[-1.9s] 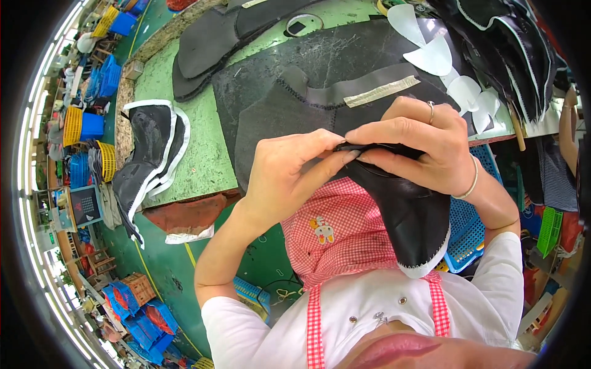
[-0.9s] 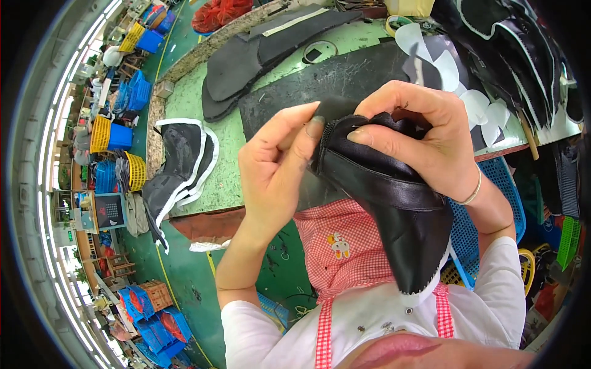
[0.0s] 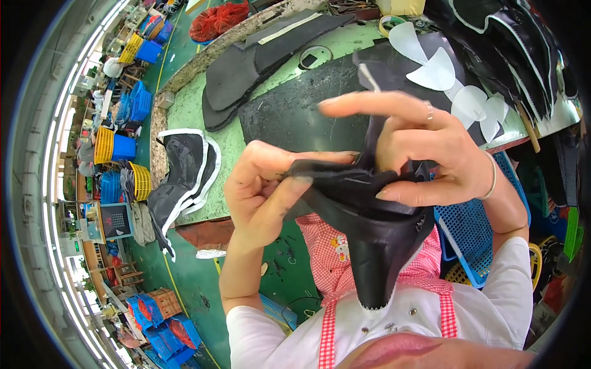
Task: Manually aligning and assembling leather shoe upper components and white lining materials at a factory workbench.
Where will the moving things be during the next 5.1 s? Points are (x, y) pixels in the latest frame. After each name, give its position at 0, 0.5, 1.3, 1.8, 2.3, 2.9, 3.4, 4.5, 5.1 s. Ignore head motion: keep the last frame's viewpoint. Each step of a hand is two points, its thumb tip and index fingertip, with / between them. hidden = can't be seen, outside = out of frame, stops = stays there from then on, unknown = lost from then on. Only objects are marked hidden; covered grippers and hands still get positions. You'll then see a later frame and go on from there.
black leather boot upper with white trim: (374, 221) (380, 228) (344, 229) (331, 207) (350, 223) (339, 237) (359, 224) (384, 237) (379, 231)
dark fur lining with gray backing: (369, 148) (360, 164) (366, 175) (362, 142) (345, 148) (359, 120) (346, 172) (363, 186) (380, 176)
left hand: (303, 176)/(293, 163) (281, 186)/(265, 166) (303, 201)/(295, 184) (296, 183)/(288, 166) (299, 211)/(313, 172) (314, 197)/(322, 168) (317, 209)/(326, 181) (342, 214)/(331, 196) (356, 212)/(352, 199)
right hand: (386, 189)/(405, 167) (381, 185)/(406, 169) (412, 202)/(422, 180) (389, 176)/(373, 163) (386, 177)/(385, 166) (364, 189)/(346, 174) (372, 177)/(391, 161) (397, 200)/(417, 178) (408, 187)/(427, 170)

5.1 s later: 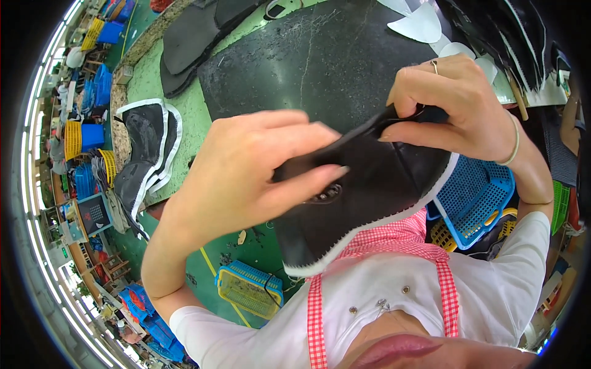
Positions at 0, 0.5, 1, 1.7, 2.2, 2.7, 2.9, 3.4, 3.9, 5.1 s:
black leather boot upper with white trim: (365, 194) (368, 182) (375, 179) (349, 178) (329, 172) (323, 167) (322, 156) outside (256, 148) (270, 155)
dark fur lining with gray backing: (365, 127) (351, 111) (359, 96) (336, 111) (327, 100) (323, 92) (322, 78) outside (264, 83) (282, 119)
left hand: (336, 172)/(330, 156) (326, 157)/(334, 139) (336, 141)/(330, 127) (351, 138)/(331, 125) (330, 117)/(303, 111) (319, 111)/(304, 101) (327, 111)/(301, 107) outside (215, 104)/(220, 99) (273, 88)/(262, 80)
right hand: (396, 141)/(421, 122) (424, 94)/(448, 96) (412, 102)/(433, 79) (392, 81)/(385, 78) (380, 93)/(375, 90) (375, 84)/(371, 75) (383, 32)/(382, 24) (292, 56)/outside (309, 86)/(293, 78) (355, 123)/(340, 102)

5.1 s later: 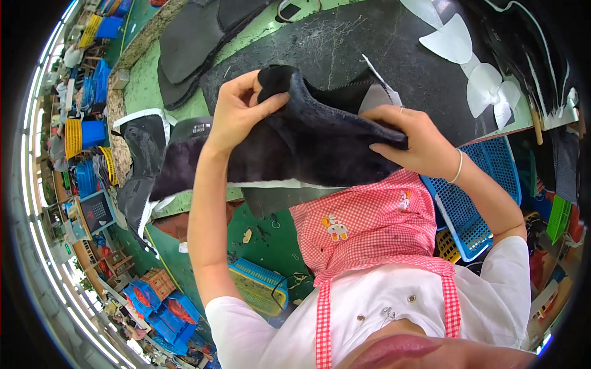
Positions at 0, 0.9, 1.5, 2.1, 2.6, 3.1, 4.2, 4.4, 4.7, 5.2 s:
black leather boot upper with white trim: (286, 184) (309, 183) (322, 190) (340, 203) (384, 251) (389, 219) (480, 195) (475, 192) stops
dark fur lining with gray backing: (300, 143) (336, 134) (313, 143) (312, 152) (318, 215) (324, 283) hidden hidden hidden hidden
white notched heel stiffener: (483, 88) (483, 88) (483, 88) (483, 88) (483, 88) (483, 88) (483, 88) (483, 88) (483, 88) (501, 124)
left hand: (288, 104)/(275, 95) (314, 85)/(318, 61) (306, 206)/(308, 164) (306, 194)/(310, 170) (328, 209)/(312, 206) (317, 163)/(314, 169) (461, 165)/(467, 160) (478, 95)/(491, 88) (463, 90)/(474, 76) (488, 115)/(488, 91)
right hand: (380, 150)/(365, 127) (392, 113)/(401, 103) (388, 172)/(371, 131) (396, 167)/(394, 159) (443, 187)/(446, 167) (428, 132)/(429, 137) (492, 171)/(495, 172) (509, 118)/(509, 115) (501, 91)/(502, 84) (520, 132)/(522, 130)

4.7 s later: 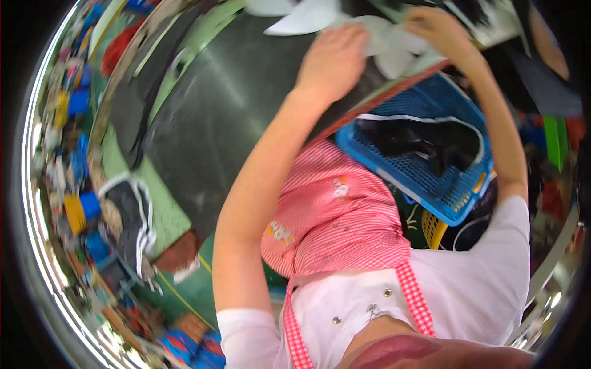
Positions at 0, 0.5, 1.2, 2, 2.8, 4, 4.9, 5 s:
black leather boot upper with white trim: (129, 221) (129, 221) (133, 214) (224, 142) (259, 148) (254, 115) (231, 134) (231, 134)
white notched heel stiffener: (376, 35) (417, 68) (340, 162) (294, 132) (209, 171) (225, 170) (168, 167) (168, 167)
white half-moon toe stiffener: (305, 17) (305, 17) (305, 17) (305, 17) (305, 17) (305, 17) outside outside
left hand: (363, 55)/(369, 34) (408, 66)/(400, 41) (151, 226)/(135, 202) (241, 160)/(211, 132) (189, 180)/(199, 184) (222, 192)/(225, 177) (298, 20)/(292, 17) (335, 21)/(315, 19)
right hand: (416, 34)/(416, 27) (455, 67)/(459, 64) (391, 127)/(391, 116) (323, 92)/(326, 95) (224, 143)/(246, 145) (249, 177)/(237, 174) outside outside

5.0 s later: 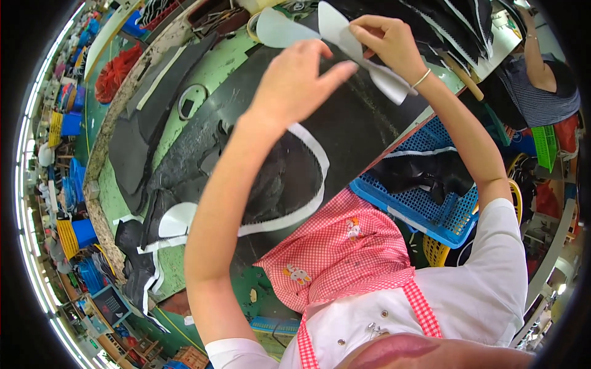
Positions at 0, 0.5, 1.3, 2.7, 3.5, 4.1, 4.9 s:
black leather boot upper with white trim: (254, 184) (254, 184) (254, 184) (254, 184) (254, 184) (223, 190) (213, 206)
white half-moon toe stiffener: (338, 30) (363, 11) (325, 73) (285, 169) (291, 180) (291, 187) hidden
left hand: (349, 68)/(326, 63) (359, 70)/(330, 70) (307, 65)/(326, 87) (270, 179)/(271, 192) (277, 190)/(271, 199) (292, 233)/(294, 201) (81, 195)/(79, 168)
right hand: (356, 29)/(353, 27) (391, 21)/(387, 11) (328, 63)/(328, 77) (299, 136)/(311, 139) (318, 160)/(335, 158) (337, 161)/(310, 139) (231, 164)/(212, 145)

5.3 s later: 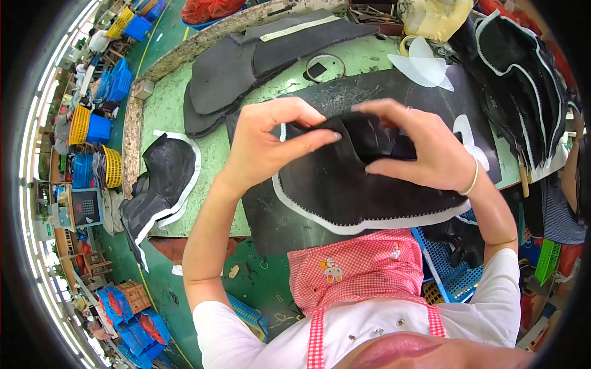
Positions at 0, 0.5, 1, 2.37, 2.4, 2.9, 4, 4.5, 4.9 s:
black leather boot upper with white trim: (356, 180) (354, 205) (352, 223) (377, 295) (373, 284) (379, 260) (383, 285) (367, 288) (373, 296)
dark fur lining with gray backing: (254, 57) (255, 53) (160, 62) (307, 192) (312, 178) (322, 200) (373, 238) (395, 229) (383, 254)
left hand: (329, 139)/(322, 127) (280, 55)/(275, 40) (143, 43)/(141, 39) (285, 170)/(282, 163) (293, 178)/(292, 167) (309, 206)/(317, 181) (309, 263)/(297, 244) (315, 261)/(291, 259) (312, 278)/(304, 254)
right hand: (374, 165)/(364, 127) (344, 177)/(341, 169) (334, 184)/(331, 172) (345, 265)/(345, 254) (344, 249)/(345, 236) (354, 207)/(362, 190) (380, 246)/(417, 233) (410, 258)/(436, 236) (407, 253)/(428, 240)

